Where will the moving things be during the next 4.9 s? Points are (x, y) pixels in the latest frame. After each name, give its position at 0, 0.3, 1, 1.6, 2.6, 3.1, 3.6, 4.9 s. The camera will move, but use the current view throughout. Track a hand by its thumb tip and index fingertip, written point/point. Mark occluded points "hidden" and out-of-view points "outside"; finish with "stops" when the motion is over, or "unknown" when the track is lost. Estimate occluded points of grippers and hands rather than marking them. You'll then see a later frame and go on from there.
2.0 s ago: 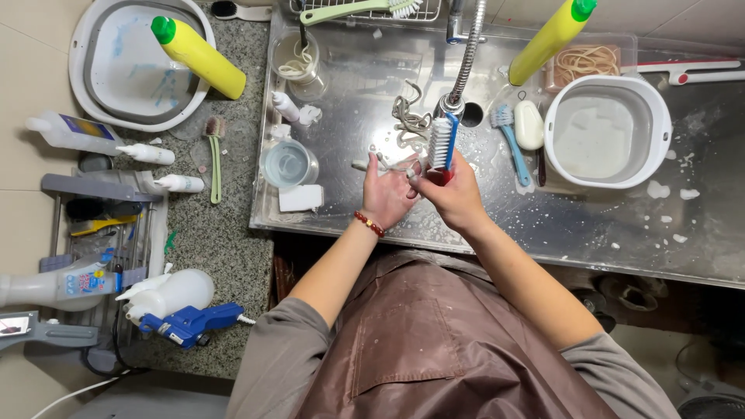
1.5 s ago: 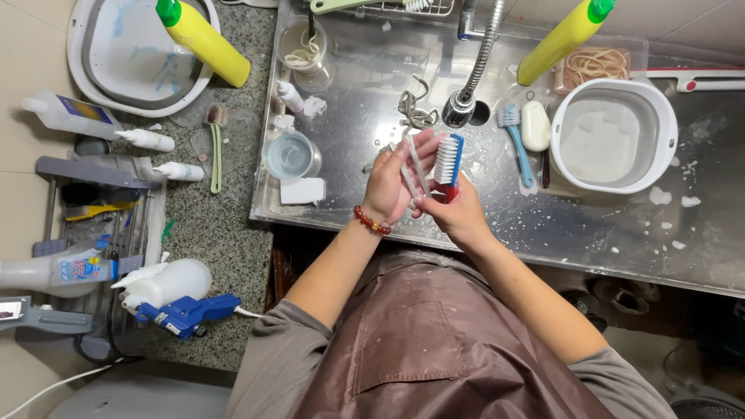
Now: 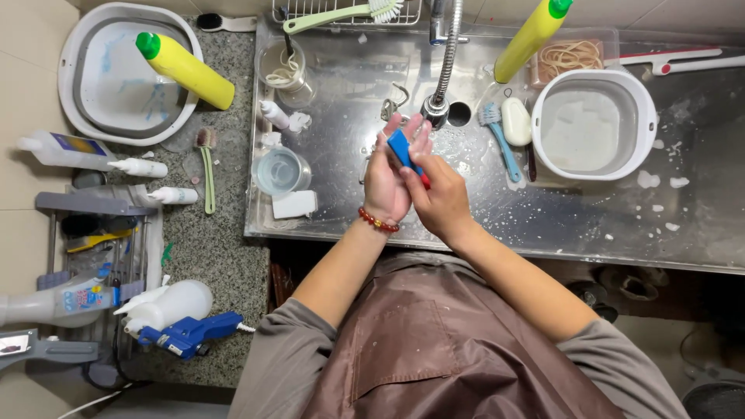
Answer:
blue and red scrub brush: (409, 159) (408, 170) (421, 187) (408, 170) (413, 167) (433, 175) (432, 174) (438, 188)
white shoelace: (389, 155) (388, 158) (384, 153) (389, 154) (391, 154) (388, 161) (379, 155) (392, 177)
left hand: (376, 132)/(399, 114) (376, 135)/(400, 120) (363, 129)/(384, 106) (383, 138)/(413, 118) (379, 125)/(404, 117) (362, 119)/(377, 100) (339, 117)/(377, 104) (370, 142)/(399, 132)
right hand: (408, 175)/(415, 160) (406, 179)/(412, 166) (416, 192)/(423, 176) (408, 183)/(413, 166) (411, 176)/(419, 160) (423, 183)/(413, 174) (408, 191)/(404, 174) (420, 195)/(414, 192)

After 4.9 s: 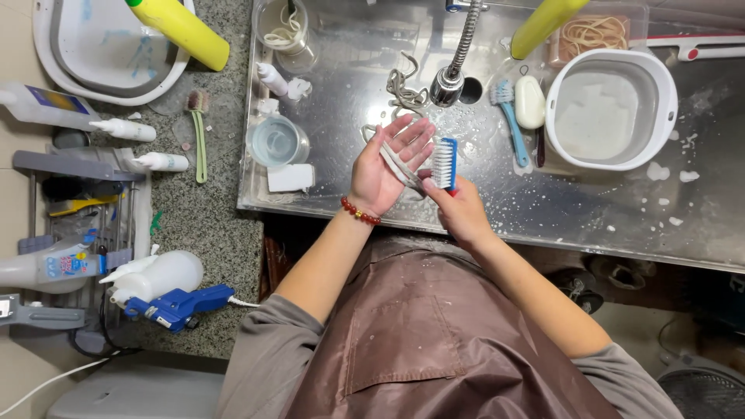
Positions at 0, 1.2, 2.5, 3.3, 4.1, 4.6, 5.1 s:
blue and red scrub brush: (446, 178) (413, 165) (429, 140) (428, 169) (399, 172) (397, 163) (444, 167)
white shoelace: (398, 164) (392, 144) (382, 136) (391, 161) (381, 147) (381, 133) (387, 141)
left hand: (377, 125)/(409, 116) (377, 118)/(410, 106) (326, 107)/(399, 99) (376, 128)/(409, 116) (368, 127)/(396, 107) (370, 114)/(404, 95) (361, 110)/(387, 81)
right hand: (427, 185)/(420, 181) (409, 175)/(412, 150) (395, 161)/(404, 147) (403, 183)/(402, 166) (402, 182)/(399, 158) (401, 174)/(400, 147) (430, 181)/(434, 153)

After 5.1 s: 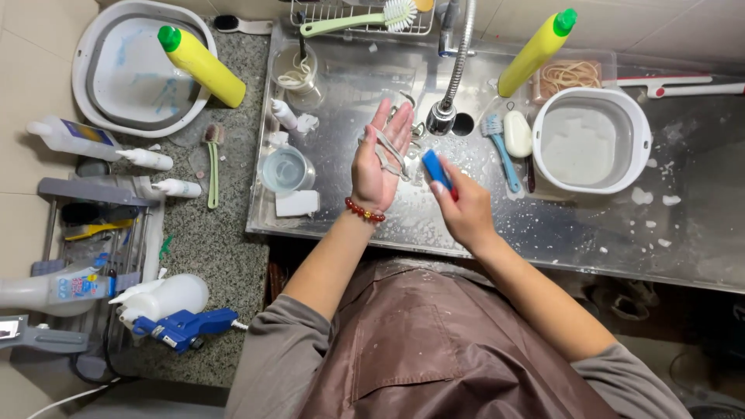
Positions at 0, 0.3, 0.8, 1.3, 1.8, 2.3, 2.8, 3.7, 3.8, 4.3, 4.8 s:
blue and red scrub brush: (441, 178) (433, 174) (426, 171) (418, 198) (421, 192) (430, 184) (420, 174) (407, 191) (396, 184) (426, 202) (425, 192)
white shoelace: (390, 155) (397, 163) (396, 168) (390, 169) (389, 172) (385, 173) (387, 178) (384, 178) (376, 165) (380, 177) (392, 172)
left hand: (367, 126)/(391, 104) (373, 132)/(394, 107) (380, 140)/(403, 120) (372, 147)/(395, 126) (375, 148)/(401, 136) (357, 144)/(390, 134) (371, 179)/(418, 182) (372, 155)/(401, 144) (373, 155)/(401, 143) (355, 147)/(384, 134) (381, 152)/(408, 135)
right hand: (428, 191)/(432, 165) (409, 188)/(418, 165) (424, 181)/(425, 149) (411, 202)/(416, 178) (410, 202)/(416, 180) (406, 198)/(409, 180) (397, 185)/(399, 169) (411, 205)/(407, 180) (407, 205)/(401, 182) (424, 214)/(420, 193) (423, 204)/(422, 178)

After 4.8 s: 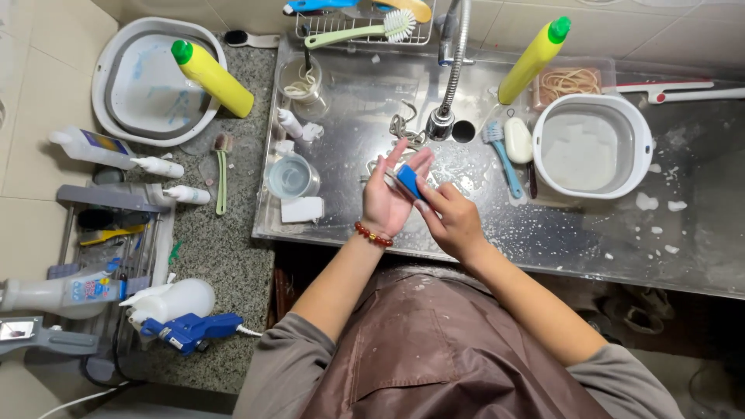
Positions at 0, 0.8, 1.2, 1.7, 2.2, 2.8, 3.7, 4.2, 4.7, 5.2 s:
blue and red scrub brush: (414, 187) (481, 203) (468, 186) (506, 174) stops
white shoelace: (390, 175) (406, 176) (387, 177) (412, 181) (432, 173) (428, 163) (437, 170) (438, 161) (452, 171) (437, 170)
chrome faucet handle: (447, 42) (447, 42) (447, 42) (448, 59) (462, 52) stops
left hand: (378, 155)/(405, 138) (395, 154)/(416, 144) (438, 171)/(443, 180) (456, 194)/(454, 189) (435, 149)/(442, 156) (425, 178)/(416, 153) (424, 165)/(422, 165) (419, 141)/(427, 147) (448, 150)/(453, 150) (428, 146)/(431, 147)
right hand: (419, 204)/(418, 179) (461, 209)/(463, 190) (464, 166)/(467, 160) (468, 59)/(459, 52) (443, 149)/(452, 165) (450, 145)/(446, 142) (447, 148)/(442, 143) (446, 160)/(446, 156) (457, 143)/(439, 142) (444, 143)/(437, 138)

